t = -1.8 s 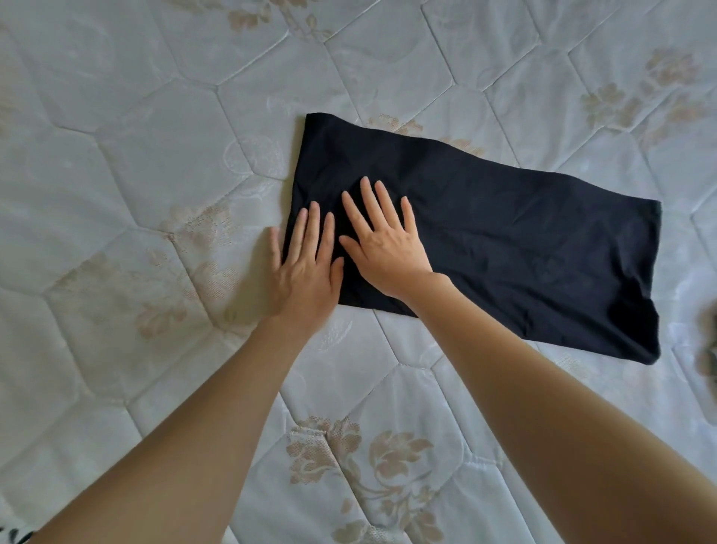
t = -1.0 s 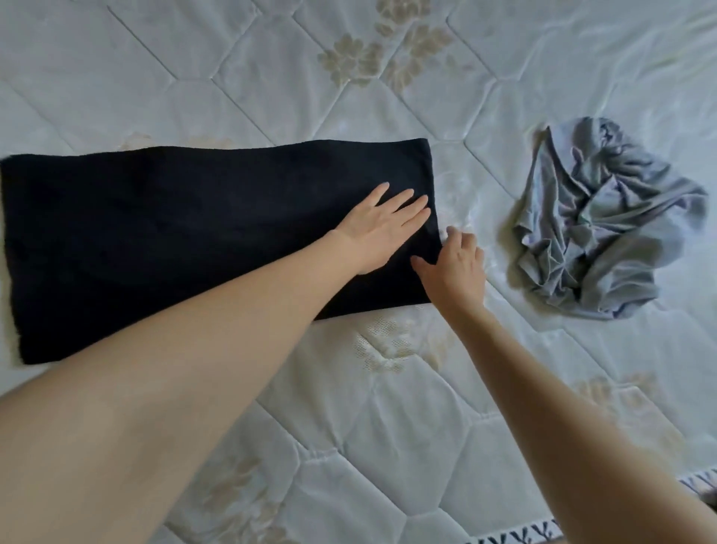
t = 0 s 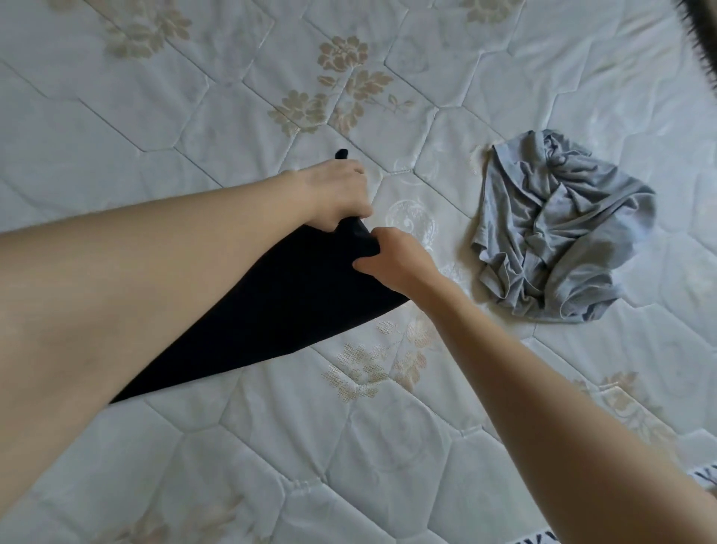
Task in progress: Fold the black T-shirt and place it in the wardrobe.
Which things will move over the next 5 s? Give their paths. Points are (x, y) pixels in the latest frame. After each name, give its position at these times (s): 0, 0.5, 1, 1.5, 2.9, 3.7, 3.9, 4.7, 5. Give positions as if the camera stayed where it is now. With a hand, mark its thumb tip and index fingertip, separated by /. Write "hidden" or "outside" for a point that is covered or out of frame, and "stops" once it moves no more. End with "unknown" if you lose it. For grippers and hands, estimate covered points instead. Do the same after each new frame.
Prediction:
black T-shirt: (258, 320) (34, 169) hidden outside (167, 400) (167, 346) (173, 335) (177, 328) (166, 327)
left hand: (335, 210)/(337, 216) outside unknown
right hand: (362, 261)/(374, 258) outside unknown

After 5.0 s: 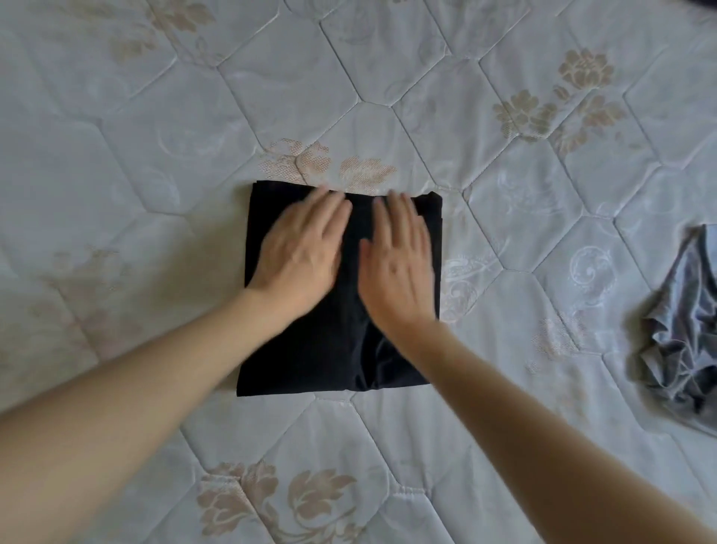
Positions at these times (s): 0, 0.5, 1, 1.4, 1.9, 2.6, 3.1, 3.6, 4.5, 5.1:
black T-shirt: (345, 292) (345, 292) (345, 292) (345, 292) (345, 292) (343, 296) (345, 297) (341, 333) hidden hidden
left hand: (333, 238)/(338, 208) (295, 209)/(284, 170) (336, 311)/(332, 271) (299, 321)/(292, 280) (350, 280)/(346, 238) (262, 262)/(247, 270) (295, 266)/(282, 262) (215, 262)/(216, 286) unknown
right hand: (373, 239)/(383, 203) (398, 212)/(417, 181) (364, 310)/(382, 274) (438, 346)/(469, 315) (385, 256)/(409, 221) (433, 272)/(440, 289) (417, 276)/(419, 283) (478, 273)/(475, 296) unknown

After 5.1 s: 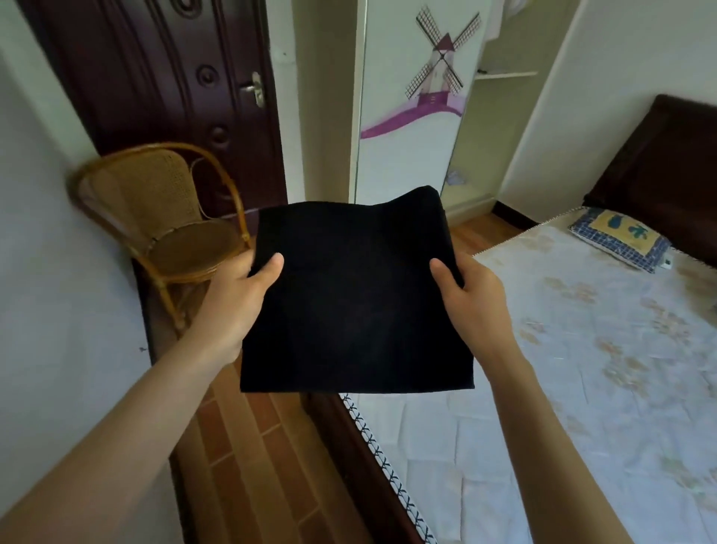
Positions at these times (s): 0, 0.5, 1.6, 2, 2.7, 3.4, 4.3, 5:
black T-shirt: (356, 295) (227, 237) (232, 113) (261, 105) (390, 113) (460, 101) (546, 81) (544, 71)
left hand: (279, 248)/(292, 243) (154, 204)/(165, 195) (193, 86)/(200, 82) (233, 76)/(237, 71) (376, 79)/(382, 80) (448, 72)/(454, 72) (538, 50)/(543, 49) (536, 45)/(540, 43)
right hand: (438, 257)/(428, 262) (292, 199)/(295, 213) (268, 94)/(269, 104) (291, 89)/(293, 95) (416, 99)/(415, 109) (484, 88)/(481, 93) (573, 67)/(572, 75) (569, 58)/(567, 66)

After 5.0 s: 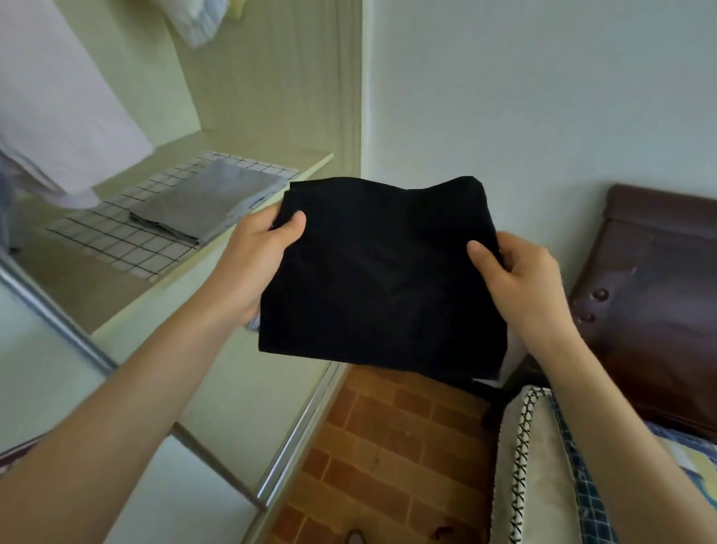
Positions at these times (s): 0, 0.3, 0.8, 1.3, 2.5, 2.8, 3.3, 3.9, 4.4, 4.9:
black T-shirt: (384, 275) (352, 235) (304, 183) (250, 156) (199, 207) (199, 201) (202, 197) (208, 185) (222, 195) (215, 191)
left hand: (306, 210)/(322, 202) (282, 172)/(296, 167) (250, 137)/(258, 132) (193, 109)/(196, 101) (157, 162)/(134, 159) (152, 195)/(137, 203) (159, 197)/(181, 226) (186, 168)/(169, 193) (176, 199)/(174, 210) (146, 182)/(140, 196)
right hand: (471, 240)/(469, 262) (413, 187)/(414, 209) (346, 135)/(350, 153) (288, 118)/(288, 132) (239, 161)/(242, 171) (230, 139)/(224, 139) (228, 167)/(228, 174) (222, 163)/(211, 160) (237, 168)/(236, 176) (218, 160)/(214, 159)

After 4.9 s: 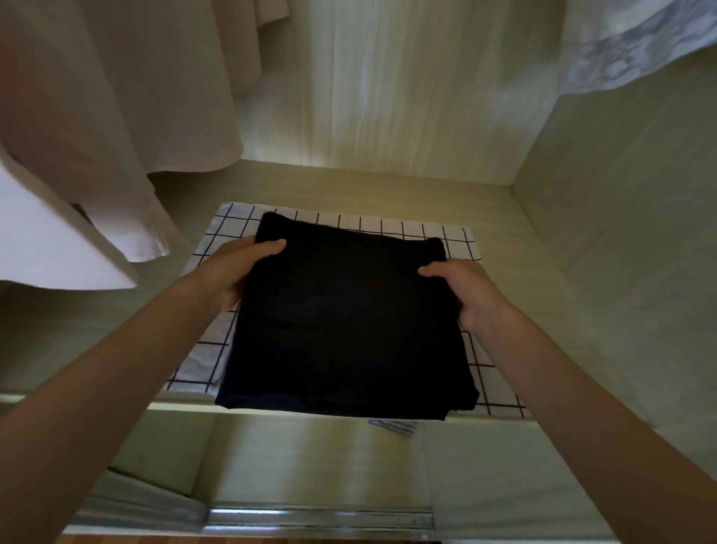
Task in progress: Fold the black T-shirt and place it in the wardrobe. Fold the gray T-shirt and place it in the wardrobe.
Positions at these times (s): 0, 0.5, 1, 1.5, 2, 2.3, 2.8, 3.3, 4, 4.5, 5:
left hand: (290, 244)/(289, 247) (289, 241)/(295, 233) (343, 264)/(355, 239) (319, 262)/(306, 228) (306, 304)/(300, 270) (332, 351)/(338, 301) (346, 291)/(339, 256) (325, 271)/(316, 240) (336, 305)/(328, 268) (151, 519)/(159, 502) unknown
right hand: (417, 276)/(416, 267) (415, 264)/(426, 243) (385, 254)/(382, 237) (402, 276)/(423, 244) (399, 311)/(412, 278) (341, 354)/(351, 312) (369, 286)/(387, 262) (379, 276)/(396, 250) (361, 304)/(375, 270) (243, 394)/(234, 417) unknown

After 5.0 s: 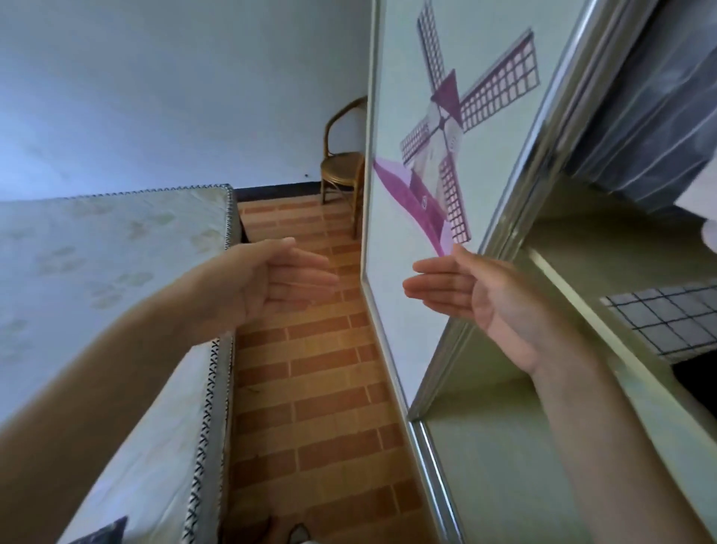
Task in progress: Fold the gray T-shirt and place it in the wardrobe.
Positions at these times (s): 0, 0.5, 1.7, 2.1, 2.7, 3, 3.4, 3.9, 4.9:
left hand: (296, 245)/(328, 271) (170, 169)/(205, 185) (223, 66)/(236, 79) (205, 46)/(219, 54) (192, 44)/(204, 52) (192, 47)/(204, 53) (181, 39)/(189, 48) (143, 36)/(154, 41) (54, 44)/(59, 48)
right hand: (452, 248)/(413, 272) (282, 168)/(256, 189) (281, 54)/(271, 70) (257, 43)/(247, 54) (244, 36)/(237, 44) (237, 36)/(230, 46) (219, 34)/(214, 43) (178, 26)/(174, 34) (57, 26)/(63, 36)

